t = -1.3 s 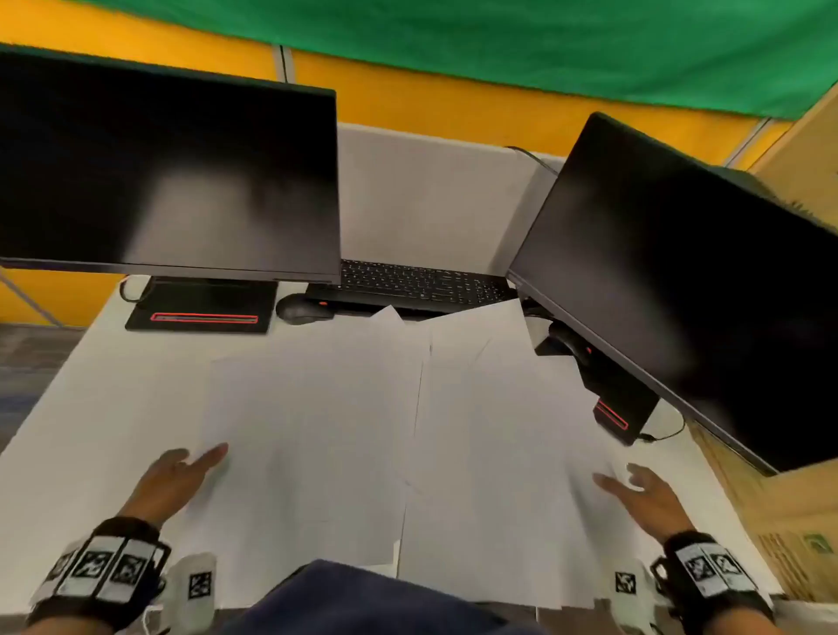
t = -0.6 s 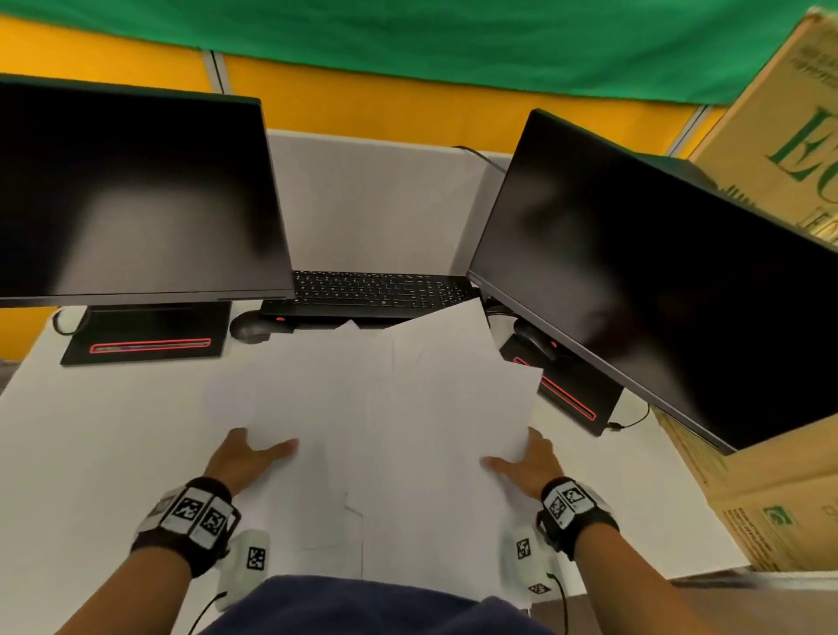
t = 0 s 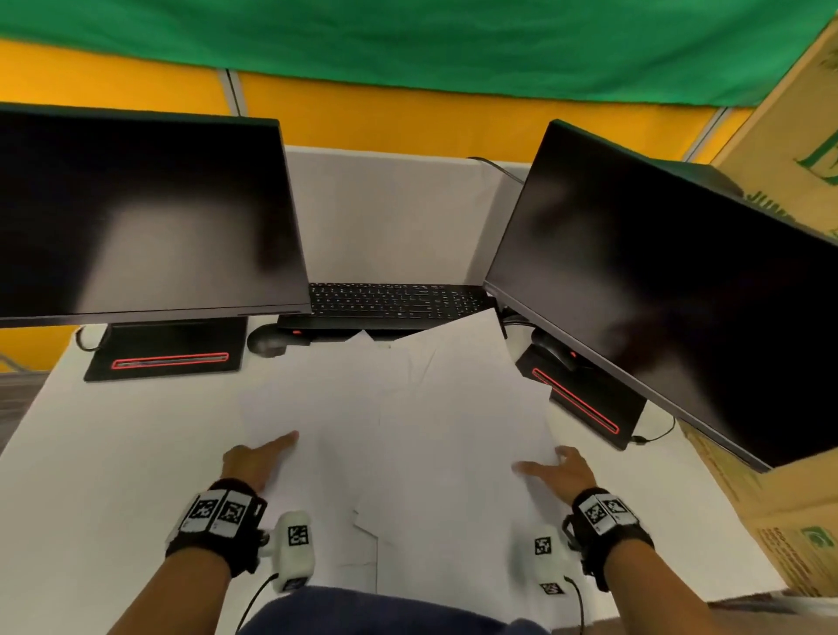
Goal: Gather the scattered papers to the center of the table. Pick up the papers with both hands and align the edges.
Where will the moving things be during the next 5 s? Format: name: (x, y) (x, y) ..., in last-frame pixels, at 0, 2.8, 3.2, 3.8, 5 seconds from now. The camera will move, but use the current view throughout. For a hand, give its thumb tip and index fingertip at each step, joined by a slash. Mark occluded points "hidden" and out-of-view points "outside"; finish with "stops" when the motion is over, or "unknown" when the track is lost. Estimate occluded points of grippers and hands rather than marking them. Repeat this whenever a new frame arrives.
stack of white papers: (403, 461) (365, 451) (366, 464) (365, 463) (367, 441)
left hand: (299, 438)/(251, 469) (279, 481)/(280, 471) (291, 449)/(285, 459) (299, 499)/(283, 493) (295, 472)/(285, 484)
right hand: (517, 466)/(558, 456) (430, 472)/(441, 441) (416, 514)/(422, 474) (465, 447)/(510, 449) (496, 381)/(487, 390)

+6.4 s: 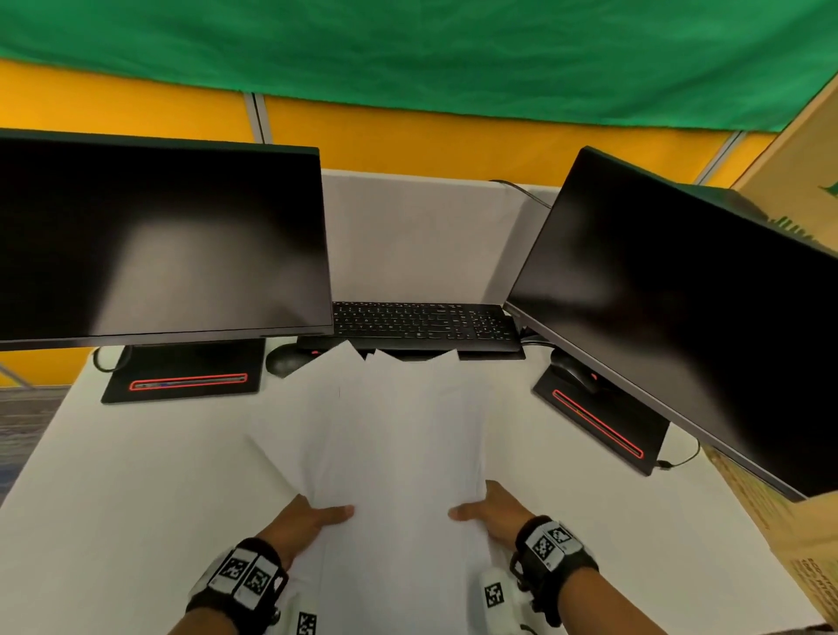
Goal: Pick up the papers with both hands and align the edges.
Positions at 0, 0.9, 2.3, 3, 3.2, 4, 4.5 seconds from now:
stack of white papers: (390, 482) (459, 367) (408, 426) (403, 406) (407, 386) (397, 434) (399, 413)
left hand: (361, 513)/(348, 500) (417, 427)/(399, 381) (192, 368)/(300, 291) (334, 394)/(333, 391) (321, 385)/(316, 375) (293, 406)/(335, 406) (301, 413)/(334, 417)
right hand: (445, 522)/(444, 497) (518, 446)/(540, 414) (469, 436)/(494, 390) (473, 427)/(479, 392) (489, 419)/(510, 379) (452, 444)/(469, 402) (453, 434)/(475, 387)

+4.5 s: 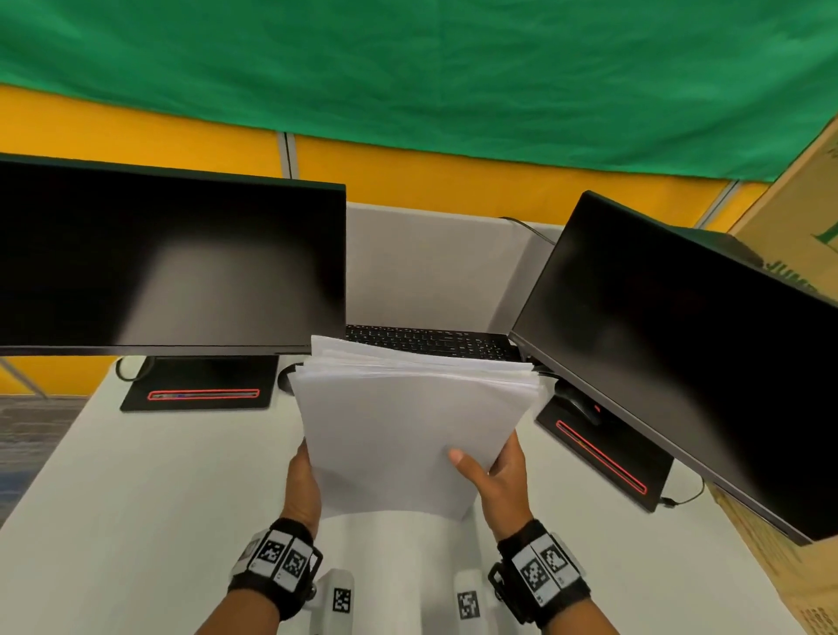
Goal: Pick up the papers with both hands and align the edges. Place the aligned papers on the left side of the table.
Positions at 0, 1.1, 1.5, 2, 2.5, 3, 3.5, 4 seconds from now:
stack of white papers: (406, 432) (413, 437) (422, 420) (419, 436) (423, 447) (416, 423) (422, 418) (417, 427)
left hand: (311, 427)/(343, 433) (324, 436)/(346, 443) (312, 405)/(348, 403) (310, 437)/(342, 445) (329, 443)/(353, 440) (288, 350)/(351, 349) (341, 348)/(349, 330) (318, 343)/(358, 347)
right hand: (457, 454)/(479, 410) (456, 454)/(471, 419) (475, 435)/(499, 384) (472, 429)/(486, 403) (471, 450)/(480, 418) (479, 414)/(492, 374) (526, 379)/(514, 369) (532, 370)/(502, 370)

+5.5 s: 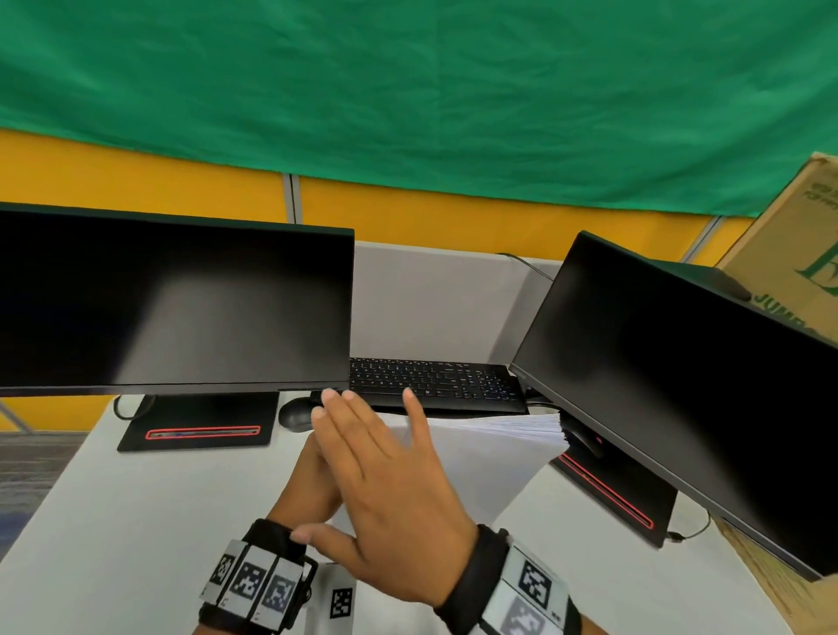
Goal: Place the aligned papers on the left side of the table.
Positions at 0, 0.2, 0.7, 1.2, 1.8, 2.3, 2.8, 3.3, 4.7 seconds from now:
stack of white papers: (439, 471) (428, 476) (434, 479) (429, 475) (440, 454) (449, 460) (444, 461) (437, 459) (89, 623)
left hand: (267, 454)/(313, 391) (387, 464)/(387, 416) (372, 452)/(378, 422) (365, 464)/(368, 433) (392, 443)/(375, 401) (383, 436)/(378, 404) (386, 432)/(383, 409) (366, 471)/(372, 460) outside
right hand: (295, 523)/(325, 413) (405, 471)/(446, 361) (522, 484)/(533, 414) (500, 481)/(497, 444) (508, 465)/(525, 428) (525, 465)/(532, 432) (497, 482)/(514, 454) (488, 494)/(491, 468) (173, 608)/(197, 589)

